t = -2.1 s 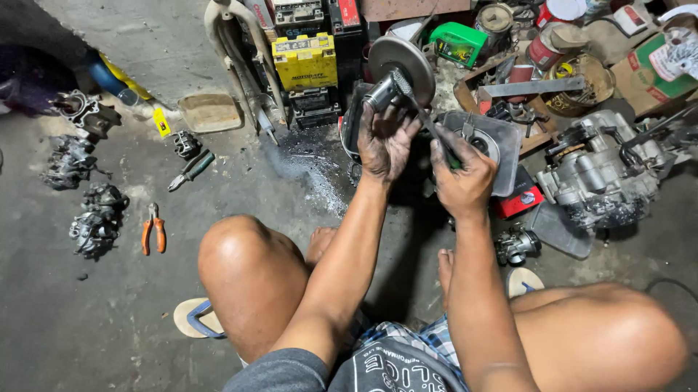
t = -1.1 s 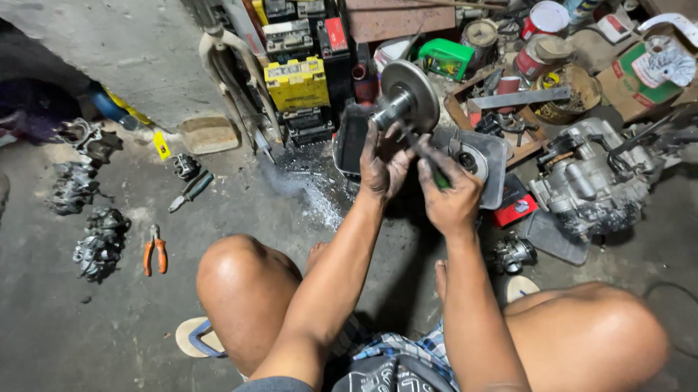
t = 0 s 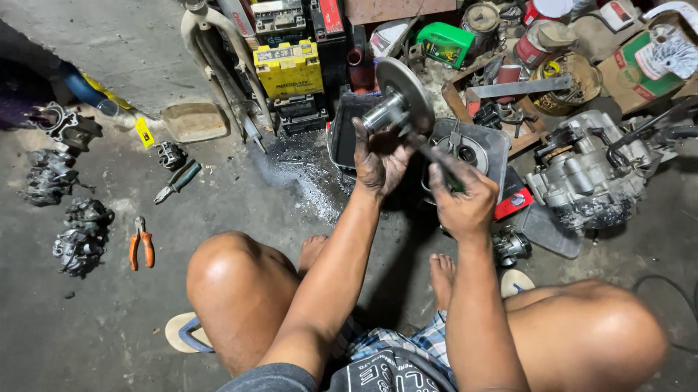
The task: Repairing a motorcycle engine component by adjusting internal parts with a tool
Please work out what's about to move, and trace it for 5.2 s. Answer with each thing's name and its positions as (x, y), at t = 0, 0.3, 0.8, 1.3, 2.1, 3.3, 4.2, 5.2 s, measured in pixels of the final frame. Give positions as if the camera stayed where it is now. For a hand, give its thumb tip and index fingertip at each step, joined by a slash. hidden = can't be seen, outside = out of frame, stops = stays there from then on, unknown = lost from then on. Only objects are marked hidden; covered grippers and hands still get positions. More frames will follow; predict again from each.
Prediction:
metal pulley half with long narrow shaft: (400, 100) (392, 98) (373, 91) (364, 78) (378, 87) (371, 85) (377, 96) (350, 102)
green-handled toothbrush: (434, 159) (434, 160) (396, 175) (445, 143) (400, 138) (397, 141) (390, 149) (406, 142)
left hand: (348, 117)/(393, 107) (341, 110)/(391, 101) (317, 103)/(371, 91) (318, 105)/(365, 92) (327, 99)/(379, 94) (326, 109)/(370, 80) (331, 110)/(377, 102) (332, 109)/(328, 111)
right hand: (436, 168)/(434, 155) (435, 166)/(434, 156) (394, 182)/(393, 168) (446, 151)/(447, 140) (412, 162)/(410, 149) (408, 168)/(412, 151) (403, 168)/(400, 159) (422, 153)/(416, 149)

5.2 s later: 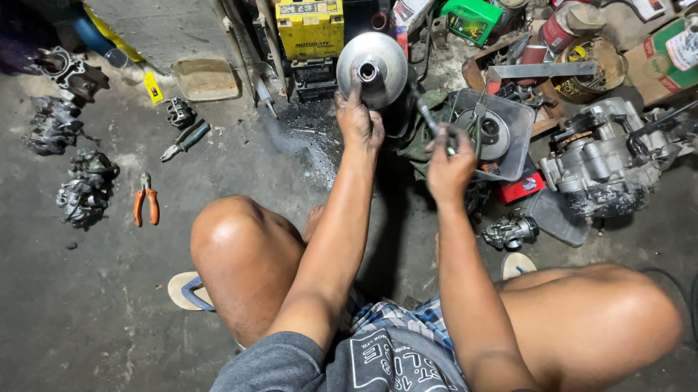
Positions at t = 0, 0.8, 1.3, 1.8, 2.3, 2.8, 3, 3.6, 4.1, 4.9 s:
metal pulley half with long narrow shaft: (372, 71) (371, 77) (374, 77) (378, 75) (380, 75) (379, 74) (375, 73) (369, 76) (373, 76) (384, 84)
green-handled toothbrush: (429, 118) (434, 122) (437, 124) (440, 129) (439, 124) (442, 125) (439, 130) (440, 118) (444, 116) (429, 119)
left hand: (352, 76)/(348, 79) (367, 76)/(350, 77) (367, 78)/(350, 72) (373, 77)/(355, 70) (375, 76)/(357, 70) (374, 76)/(355, 70) (370, 76)/(351, 70) (361, 76)/(344, 76) (363, 76)/(345, 76) (369, 76)/(355, 80)
right hand: (444, 131)/(438, 126) (461, 138)/(453, 134) (461, 146)/(460, 131) (465, 136)/(464, 156) (461, 137)/(466, 137) (456, 138)/(466, 140) (460, 135)/(460, 151) (456, 135)/(458, 142) (459, 133)/(460, 136) (446, 137)/(454, 129)

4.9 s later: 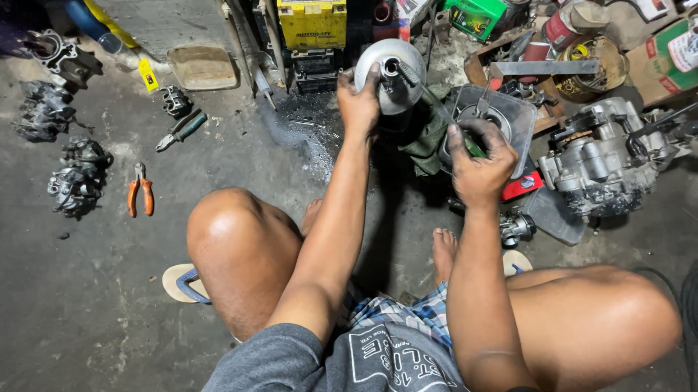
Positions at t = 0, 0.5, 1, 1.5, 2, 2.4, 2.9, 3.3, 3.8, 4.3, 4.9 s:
metal pulley half with long narrow shaft: (390, 76) (389, 75) (396, 81) (393, 81) (388, 79) (372, 78) (378, 78) (379, 75) (377, 69) (379, 71) (383, 69)
green-handled toothbrush: (438, 112) (444, 116) (462, 105) (422, 141) (426, 133) (458, 106) (440, 103) (445, 106) (486, 103) (427, 124) (456, 115)
left hand: (376, 67)/(361, 71) (381, 69)/(359, 65) (380, 71)/(366, 75) (359, 69)/(362, 74) (357, 69)/(359, 74) (348, 67)/(348, 72) (353, 68)/(350, 71) (364, 70)/(355, 67) (358, 71)/(351, 66) (344, 72)/(347, 72) (345, 64)/(369, 53)
right hand: (455, 131)/(463, 123) (459, 134)/(468, 138) (474, 132)/(473, 127) (419, 146)/(422, 137) (424, 133)/(427, 132) (477, 117)/(475, 120) (452, 124)/(455, 118) (461, 125)/(463, 123) (494, 120)/(479, 119) (439, 134)/(437, 129) (462, 123)/(465, 116)

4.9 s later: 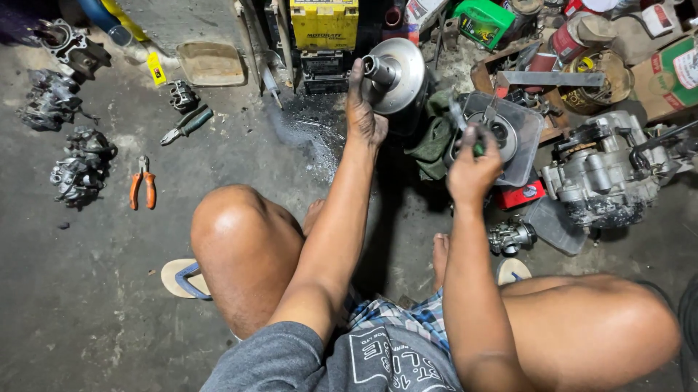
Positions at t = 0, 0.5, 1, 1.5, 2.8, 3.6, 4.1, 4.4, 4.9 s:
metal pulley half with long narrow shaft: (393, 75) (394, 74) (396, 72) (397, 64) (389, 70) (381, 81) (395, 92) (373, 89) (368, 79)
green-handled toothbrush: (462, 123) (429, 111) (422, 114) (422, 110) (429, 116) (427, 110) (417, 121) (424, 136) (423, 116)
left hand: (356, 68)/(380, 58) (354, 70)/(378, 60) (362, 70)/(380, 59) (362, 69)/(383, 57) (373, 69)/(370, 67) (353, 81)/(407, 48) (360, 85)/(403, 64) (352, 82)/(382, 68) (356, 64)/(363, 55)
right hand: (469, 131)/(471, 124) (441, 136)/(444, 121) (428, 147)/(435, 122) (427, 143)/(433, 120) (454, 149)/(458, 135) (440, 144)/(445, 128) (426, 145)/(424, 133) (441, 163)/(445, 152) (428, 135)/(432, 128)

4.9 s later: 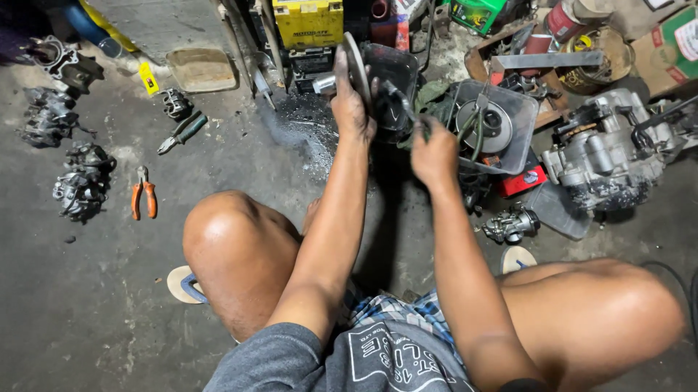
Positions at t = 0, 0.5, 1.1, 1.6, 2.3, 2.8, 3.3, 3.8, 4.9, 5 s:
metal pulley half with long narrow shaft: (353, 74) (382, 79) (405, 87) (441, 91) (470, 105) (478, 107) (473, 97) (470, 98) (491, 130) (492, 134)
green-handled toothbrush: (408, 109) (399, 133) stops
metal pulley half with short wide hub: (485, 125) (485, 125) (485, 125) (485, 125) (485, 125) (485, 125) (490, 134) (485, 135) (560, 125) (561, 126)
olive-green long-nose pliers: (477, 119) (477, 119) (477, 119) (477, 119) (508, 134) (527, 144) stops
left hand: (339, 61)/(347, 50) (381, 68)/(374, 73) (405, 78)/(397, 75) (442, 89)/(428, 81) (474, 107)/(448, 80) (481, 103)/(454, 84) (476, 93)/(452, 79) (473, 92)/(450, 82) (494, 135)/(492, 108) (492, 139)/(491, 111)
right hand: (420, 127)/(423, 119) (417, 123)/(428, 115) (529, 117)/(531, 114) (521, 117)/(524, 113) (476, 142)/(502, 137) (505, 153)/(545, 147) (494, 137)/(514, 127) (492, 141)/(498, 135) (578, 116)/(561, 118) (580, 116)/(563, 117)

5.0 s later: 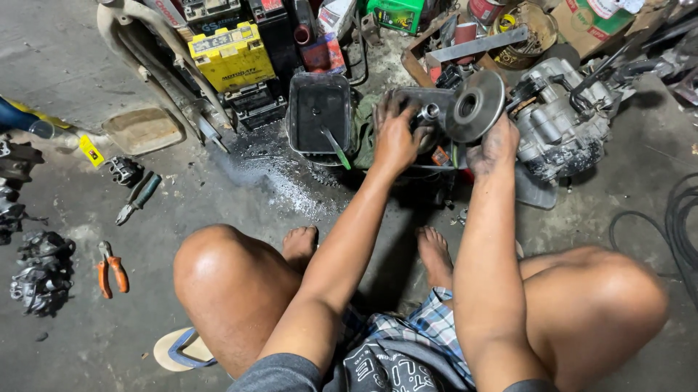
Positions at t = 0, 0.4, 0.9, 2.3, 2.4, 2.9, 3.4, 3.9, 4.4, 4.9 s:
metal pulley half with long narrow shaft: (424, 126) (427, 133) (430, 132) (409, 124) stops
green-handled toothbrush: (334, 145) (334, 145) (334, 145) (334, 145) (335, 150) (345, 135) (332, 109) (338, 111) (339, 112) (345, 109)
metal pulley half with short wide hub: (474, 107) (474, 106) (471, 103) (298, 101) (293, 100) (280, 105) (303, 106) (301, 106) (305, 107) (309, 105)
left hand: (427, 130)/(419, 106) (428, 135)/(418, 111) (420, 137)/(414, 114) (261, 100)/(289, 80) (263, 96)/(289, 79) (283, 92)/(276, 95) (306, 94)/(295, 99) (300, 97)/(284, 100) (312, 95)/(289, 86) (325, 98)/(300, 83)
right hand: (491, 94)/(479, 98) (486, 97)/(477, 98) (482, 94)/(475, 91) (345, 133)/(357, 121) (335, 152)/(349, 131) (356, 142)/(367, 133) (358, 122)/(366, 118) (366, 122)/(371, 121) (371, 124)/(374, 123) (379, 124)/(381, 121)

